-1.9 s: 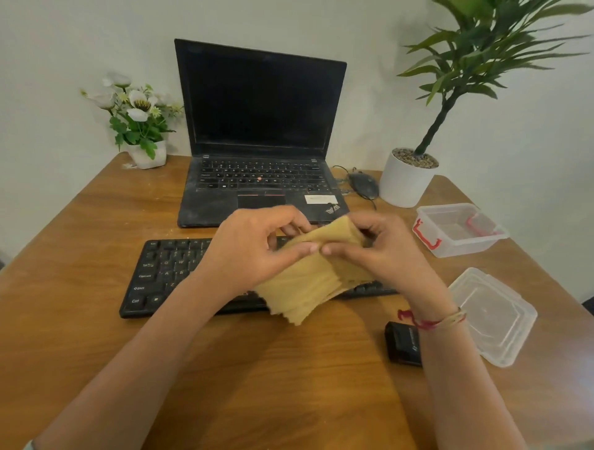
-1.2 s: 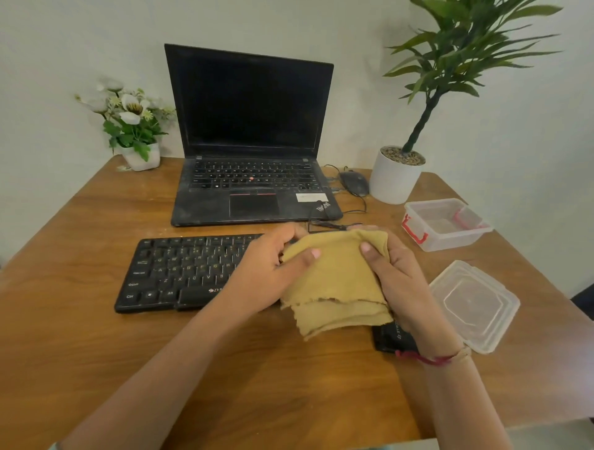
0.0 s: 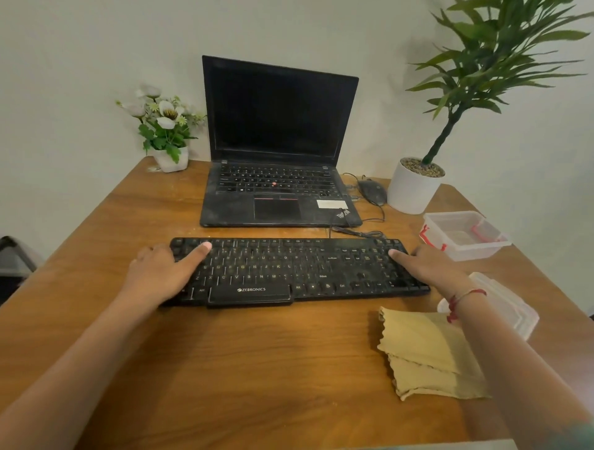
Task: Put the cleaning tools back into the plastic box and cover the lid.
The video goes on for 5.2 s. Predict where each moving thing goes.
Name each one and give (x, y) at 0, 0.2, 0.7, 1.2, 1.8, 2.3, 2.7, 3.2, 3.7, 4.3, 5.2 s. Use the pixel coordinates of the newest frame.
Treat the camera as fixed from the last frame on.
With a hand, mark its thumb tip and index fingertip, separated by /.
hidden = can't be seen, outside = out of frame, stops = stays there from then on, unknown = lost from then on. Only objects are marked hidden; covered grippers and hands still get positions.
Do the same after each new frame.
black external keyboard: (292, 270) (289, 269) (284, 267) (284, 268) (285, 268) (287, 257) (292, 250) (294, 250) (299, 250) (288, 253) (288, 253)
left hand: (212, 239)/(178, 260) (200, 235)/(179, 259) (203, 231)/(183, 259) (187, 310)/(174, 219) (185, 313)/(182, 216) (193, 297)/(187, 206) (202, 288)/(193, 200) (211, 225)/(197, 251) (236, 235)/(189, 199) (441, 380)/(427, 304) (453, 313)/(437, 295)
right hand: (391, 248)/(408, 269) (392, 240)/(403, 262) (390, 234)/(400, 257) (364, 232)/(362, 226) (385, 217)/(388, 231) (396, 223)/(395, 234) (395, 216)/(393, 228) (388, 224)/(393, 244) (381, 220)/(399, 208) (470, 299)/(463, 290) (488, 341)/(489, 345)

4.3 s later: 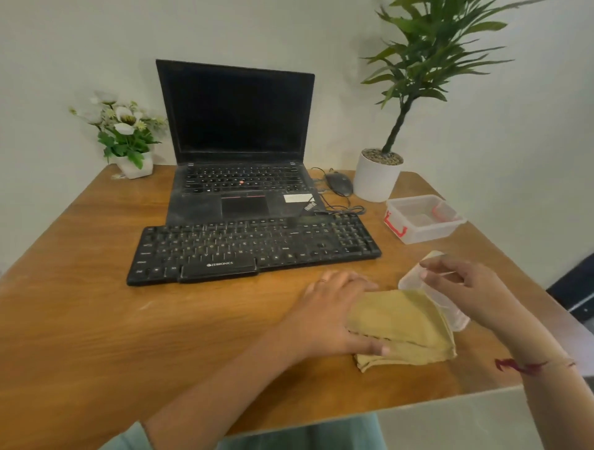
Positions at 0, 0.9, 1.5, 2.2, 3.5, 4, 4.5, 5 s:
yellow cloth: (402, 328) (404, 332) (401, 330) (427, 323) (435, 197) (432, 213) (422, 217) (417, 219)
left hand: (393, 347)/(381, 281) (405, 287)/(393, 273) (403, 298)/(387, 286) (452, 284)/(446, 276) (424, 193)/(417, 174) (419, 209)/(420, 193) (395, 211)/(396, 203) (401, 209)/(398, 200)
right hand: (421, 273)/(415, 266) (438, 310)/(439, 313) (440, 324)/(441, 306) (449, 309)/(424, 282) (455, 192)/(439, 180) (438, 209)/(431, 205) (437, 213)/(425, 213) (435, 203)/(431, 210)

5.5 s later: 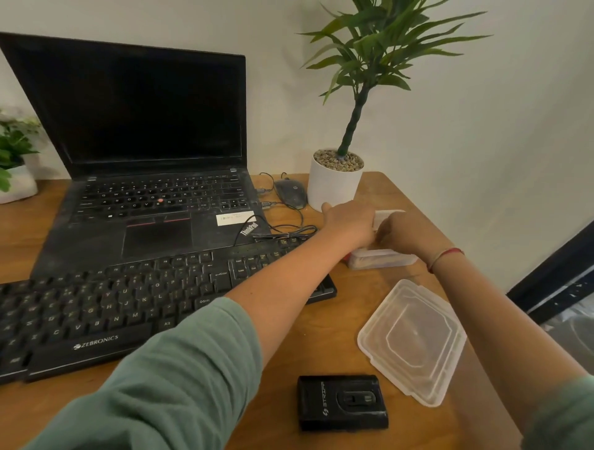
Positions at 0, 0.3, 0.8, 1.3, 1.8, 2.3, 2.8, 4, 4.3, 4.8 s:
yellow cloth: (375, 245) (380, 240) (381, 258) (381, 258) (381, 258) (381, 258) (381, 258) (381, 258) (381, 258) hidden
black cleaning kit case: (343, 402) (343, 402) (342, 390) (341, 382) (371, 257) (390, 215) (378, 238) stops
clear plastic lid: (413, 341) (413, 341) (413, 341) (413, 341) (413, 341) (413, 341) (413, 341) (415, 346) (419, 285) (388, 223)
left hand: (366, 225)/(371, 227) (361, 236)/(370, 231) (362, 434)/(340, 338) (330, 431)/(327, 369) (367, 283)/(346, 235) (389, 223)/(368, 198) (364, 244)/(358, 229) (384, 382)/(389, 359) (366, 290)/(368, 286) (332, 223)/(337, 207)
right hand: (383, 231)/(379, 236) (381, 224)/(371, 221) (353, 436)/(327, 357) (335, 433)/(321, 376) (363, 284)/(367, 234) (394, 225)/(393, 203) (385, 246)/(378, 229) (432, 299)/(425, 288) (468, 249)/(435, 264) (417, 212)/(435, 205)

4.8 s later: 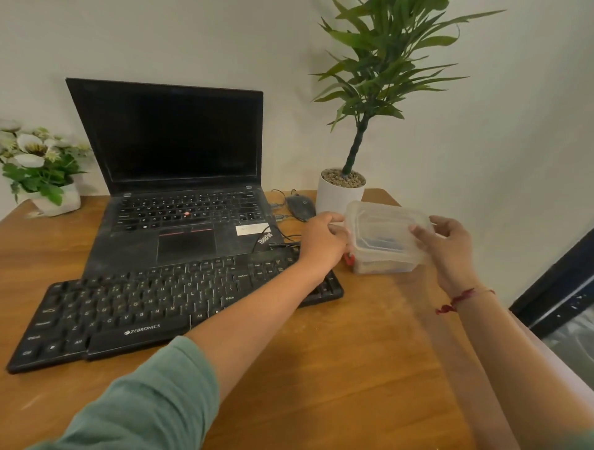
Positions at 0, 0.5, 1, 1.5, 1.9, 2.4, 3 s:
left hand: (339, 232)/(343, 218) (346, 240)/(343, 228) (346, 235)/(347, 225) (353, 235)/(344, 229) (349, 239)/(341, 225) (354, 240)/(344, 235) (351, 235)/(345, 236)
right hand: (413, 223)/(429, 216) (421, 225)/(417, 213) (415, 230)/(413, 224) (406, 234)/(412, 244) (406, 232)/(413, 238) (411, 230)/(409, 237) (413, 230)/(410, 235)

